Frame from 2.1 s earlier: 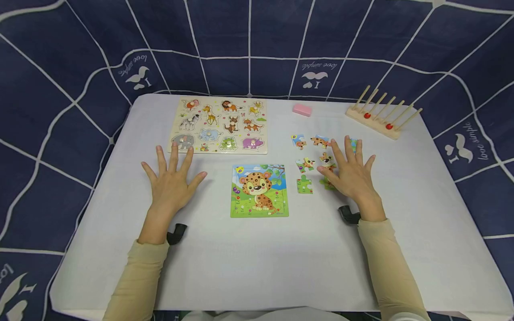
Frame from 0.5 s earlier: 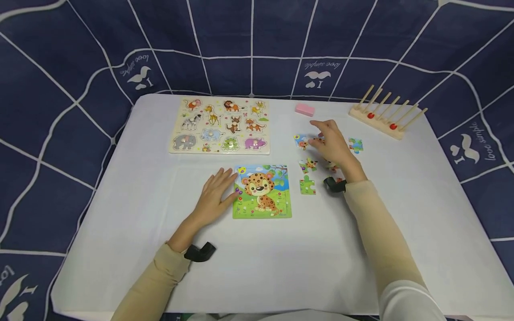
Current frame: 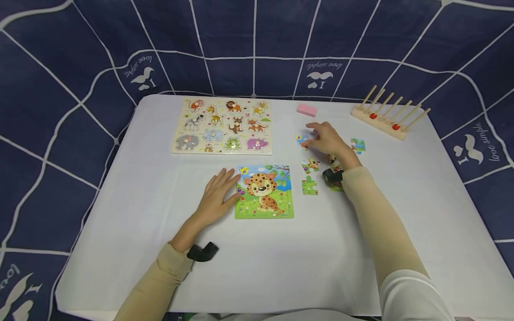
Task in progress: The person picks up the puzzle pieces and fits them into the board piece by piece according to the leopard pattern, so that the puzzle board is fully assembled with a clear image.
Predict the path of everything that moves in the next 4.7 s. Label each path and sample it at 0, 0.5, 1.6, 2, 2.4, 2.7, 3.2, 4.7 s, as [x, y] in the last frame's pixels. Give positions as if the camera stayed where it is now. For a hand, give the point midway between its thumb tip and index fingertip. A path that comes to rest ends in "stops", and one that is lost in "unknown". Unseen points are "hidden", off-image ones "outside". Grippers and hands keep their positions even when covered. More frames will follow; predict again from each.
blue jigsaw piece with yellow butterfly: [304, 140] [303, 138] [303, 141] [303, 140] [301, 142] [283, 153] [250, 171] [247, 173]
right hand: [305, 133] [304, 134] [304, 139] [305, 138] [302, 138] [284, 149] [254, 166] [245, 173]

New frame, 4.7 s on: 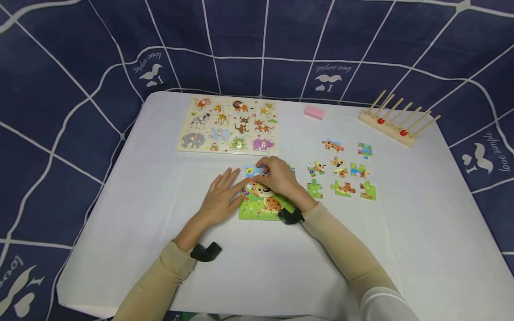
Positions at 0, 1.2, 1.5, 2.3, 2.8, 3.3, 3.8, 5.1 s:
jigsaw piece with spotted leopard forehead: [333, 145] [333, 145] [333, 145] [332, 145] [332, 145] [332, 144] [331, 144] [266, 176]
right hand: [251, 173] [340, 135] [343, 136] [336, 141] [335, 145] [337, 146] [338, 142] [270, 171]

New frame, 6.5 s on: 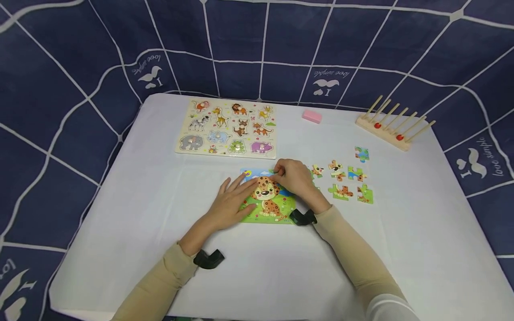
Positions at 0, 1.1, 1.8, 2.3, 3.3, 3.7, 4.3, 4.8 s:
blue jigsaw piece with green leaves: [362, 154] [362, 154] [362, 154] [362, 154] [364, 152] [365, 152] [345, 153] [298, 166]
right hand: [270, 176] [350, 149] [371, 140] [369, 143] [365, 153] [368, 151] [348, 151] [299, 165]

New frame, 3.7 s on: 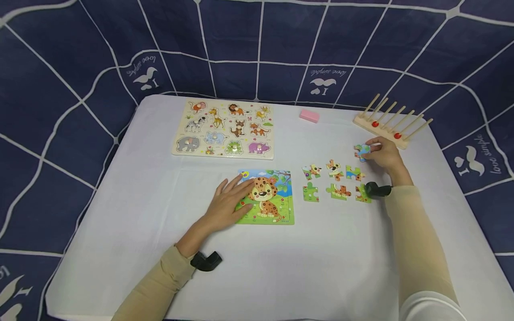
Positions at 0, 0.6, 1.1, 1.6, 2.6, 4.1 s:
blue jigsaw piece with green leaves: [362, 152] [342, 153] [295, 167] [281, 176] stops
right hand: [365, 150] [345, 151] [296, 165] [281, 174] [279, 180] [276, 182]

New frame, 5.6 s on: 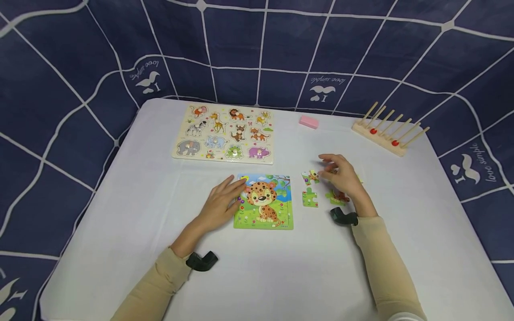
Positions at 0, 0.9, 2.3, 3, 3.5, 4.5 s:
jigsaw piece with leopard cheek and flowers: [310, 177] [311, 176] [309, 168] [254, 191] [249, 194] [248, 195]
right hand: [318, 165] [313, 175] [315, 167] [257, 192] [251, 196] [250, 199]

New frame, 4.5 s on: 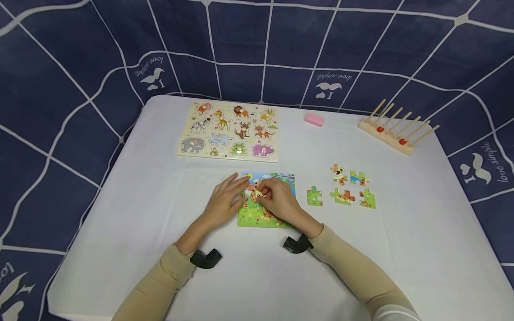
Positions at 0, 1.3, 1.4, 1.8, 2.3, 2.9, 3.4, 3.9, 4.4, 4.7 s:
jigsaw piece with leopard nose: [339, 174] [339, 174] [339, 174] [339, 174] [339, 174] [339, 171] [340, 171] [340, 170] [345, 164] [325, 167]
right hand: [254, 197] [293, 178] [309, 172] [348, 158] [347, 162] [340, 173] [340, 174] [342, 172] [348, 163] [329, 166]

